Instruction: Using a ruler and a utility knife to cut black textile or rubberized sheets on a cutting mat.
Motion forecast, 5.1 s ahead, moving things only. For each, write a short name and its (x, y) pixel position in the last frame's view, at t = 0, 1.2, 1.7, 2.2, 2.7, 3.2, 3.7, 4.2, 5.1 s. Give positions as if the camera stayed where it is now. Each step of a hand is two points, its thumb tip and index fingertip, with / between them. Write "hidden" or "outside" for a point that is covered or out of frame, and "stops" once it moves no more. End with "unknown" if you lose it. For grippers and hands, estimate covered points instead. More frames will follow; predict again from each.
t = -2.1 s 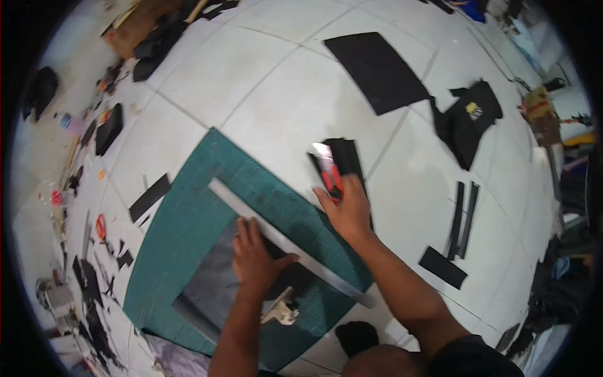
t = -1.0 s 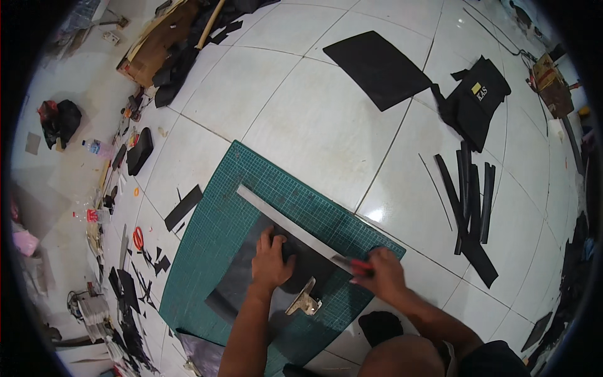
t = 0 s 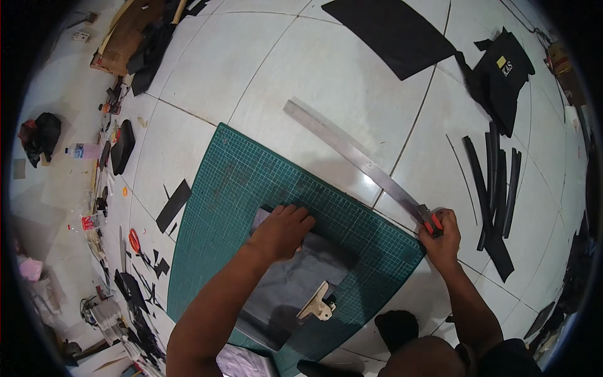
red utility knife: (431, 221) (434, 216) (441, 208) (439, 244) (393, 271) (390, 274) (394, 265) stops
long steel ruler: (360, 159) (367, 158) (378, 151) (329, 176) (303, 247) (310, 245) (308, 240) stops
black rubberized sheet stack: (294, 276) (258, 252) (280, 265) (290, 263) (261, 288) stops
large metal bulldog clip: (318, 303) (283, 234) (235, 250) (244, 260) (235, 273) stops
left hand: (299, 246)/(307, 226) (219, 194)/(218, 188) (232, 302)/(235, 305) (260, 316)/(265, 316) (286, 283)/(262, 273) (311, 257)/(273, 233) (310, 257)/(272, 233) (309, 258)/(269, 231) (309, 257)/(268, 230)
right hand: (423, 227)/(433, 221) (425, 225)/(435, 220) (430, 219)/(439, 214) (413, 254)/(422, 244) (379, 283)/(384, 277) (379, 285)/(389, 277) (383, 280)/(389, 273) stops

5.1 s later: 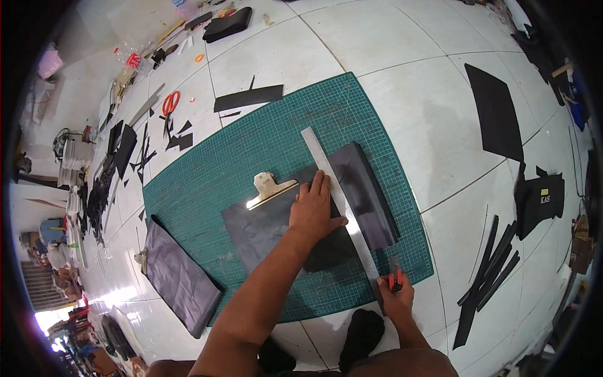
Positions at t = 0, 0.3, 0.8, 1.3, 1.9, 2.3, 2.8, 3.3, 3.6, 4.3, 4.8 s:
red utility knife: (395, 276) (395, 275) (395, 275) (395, 277) (396, 279) (392, 278) (389, 247) (343, 181) (340, 179) (388, 282) (366, 220)
left hand: (342, 221)/(326, 175) (342, 222)/(326, 175) (342, 222)/(325, 175) (347, 231)/(325, 176) (348, 236)/(323, 177) (348, 235)/(324, 177) (352, 235)/(326, 178) (344, 220)/(331, 185) (346, 221)/(331, 185) (354, 240)/(328, 184) (357, 241)/(332, 187)
right hand: (380, 281)/(386, 278) (381, 280)/(387, 279) (381, 280)/(387, 280) (380, 281)/(386, 280) (380, 281)/(386, 280) (378, 280)/(387, 283) (383, 264)/(392, 253) (346, 207)/(355, 192) (342, 204)/(351, 189) (389, 303)/(397, 293) (366, 246)/(374, 230)

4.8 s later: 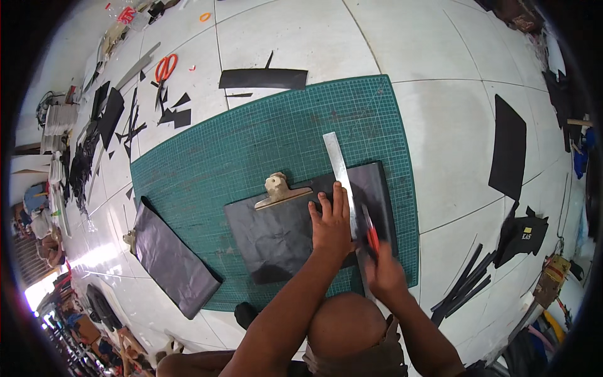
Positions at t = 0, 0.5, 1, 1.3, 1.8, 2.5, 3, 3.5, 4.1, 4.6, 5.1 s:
red utility knife: (371, 234) (357, 193) (355, 189) (366, 242) (377, 293) (356, 194) (357, 205) (377, 288) (358, 195) (354, 193) (378, 291)
left hand: (356, 245)/(341, 191) (353, 239)/(340, 189) (356, 237)/(344, 189) (353, 246)/(339, 190) (353, 247)/(338, 189) (352, 228)/(340, 188) (351, 241)/(340, 188) unknown
right hand: (368, 259)/(377, 244) (359, 219)/(366, 208) (356, 214)/(367, 204) (365, 268)/(376, 254) (376, 315)/(384, 306) (355, 219)/(364, 209) (358, 233)/(367, 222) (379, 310)/(385, 302) (355, 219)/(365, 210) (357, 217)/(365, 208) (381, 314)/(387, 306)

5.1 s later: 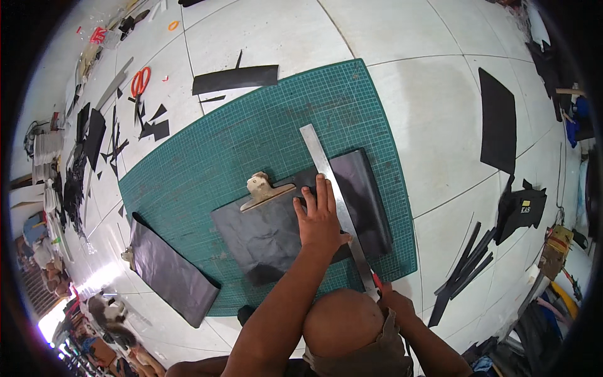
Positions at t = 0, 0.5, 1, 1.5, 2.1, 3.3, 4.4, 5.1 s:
red utility knife: (377, 281) (342, 188) (340, 188) (366, 256) (346, 191) (380, 285) (391, 192) (459, 228)
folded black offcut: hidden hidden hidden hidden hidden hidden (366, 213) (428, 228)
right hand: (383, 304)/(388, 295) (343, 216)/(351, 207) (344, 212)/(352, 202) (367, 278)/(377, 267) (345, 212)/(353, 204) (384, 303)/(392, 301) (367, 200)/(380, 190) (444, 221)/(458, 216)

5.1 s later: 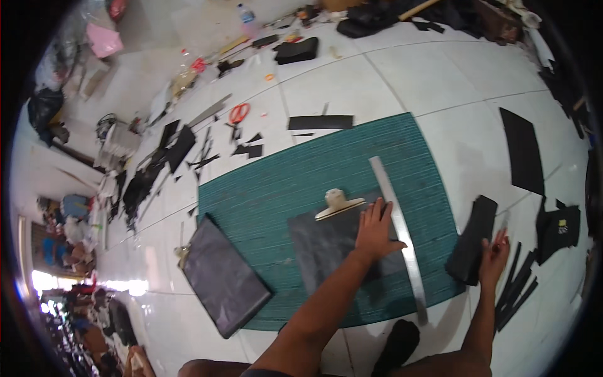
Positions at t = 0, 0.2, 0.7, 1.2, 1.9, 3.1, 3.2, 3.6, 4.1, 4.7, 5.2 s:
red utility knife: (499, 238) (444, 259) (445, 256) (435, 278) (442, 292) stops
long steel ruler: (404, 236) (404, 236) (409, 209) (408, 215) stops
black rubberized sheet stack: (339, 245) (339, 245) (352, 243) (351, 240) (353, 257) (341, 250) (348, 251) (377, 264) (460, 216) (562, 144) (520, 157)
large metal bulldog clip: (338, 204) (338, 204) (339, 204) (335, 204) (334, 212) (446, 202) stops
left hand: (401, 243)/(386, 201) (334, 239)/(309, 227) (320, 255)/(292, 250) (312, 252)/(307, 248) (319, 268)/(316, 257) (289, 277)/(284, 262) (293, 275)/(288, 258) (319, 266)/(320, 247) (347, 220)/(349, 218) (376, 227)/(358, 218) (373, 232)/(356, 222)
right hand: (487, 240)/(499, 236) (432, 271)/(445, 263) (435, 267)/(442, 262) (433, 289)/(445, 279) (343, 214)/(347, 194) (409, 224)/(412, 207) (403, 244)/(410, 241) (425, 275)/(423, 261) (490, 271)/(484, 257) (560, 185)/(558, 182) (526, 179)/(528, 181)

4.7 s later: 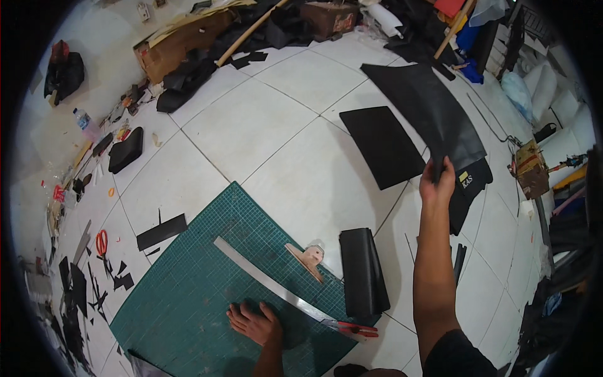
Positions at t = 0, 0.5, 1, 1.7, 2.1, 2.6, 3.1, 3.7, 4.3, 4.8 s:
black rubberized sheet stack: (432, 111) (385, 146) (385, 148) (383, 146) (396, 154) (383, 154) (387, 153) (387, 157) (277, 329) (273, 354)
black rectangular sheet: (382, 146) hidden hidden hidden (394, 153) (382, 154) (385, 153) (385, 158) (277, 330) (272, 358)
left hand: (261, 305)/(241, 305) (261, 310)/(242, 309) (262, 308)/(243, 308) (263, 310)/(243, 309) (265, 309)/(246, 308) (262, 309)/(242, 309) (264, 310)/(245, 309) (269, 307)/(249, 306) (232, 341)/(257, 326) (265, 370)/(271, 357)
right hand: (444, 156)/(440, 154) (401, 166)/(405, 164) (407, 170)/(406, 177) (401, 168)/(401, 171) (424, 164)/(436, 165) (376, 137)/(386, 145) (394, 161)/(394, 175) (391, 155)/(391, 157) (311, 342)/(300, 313) (290, 365)/(299, 332)

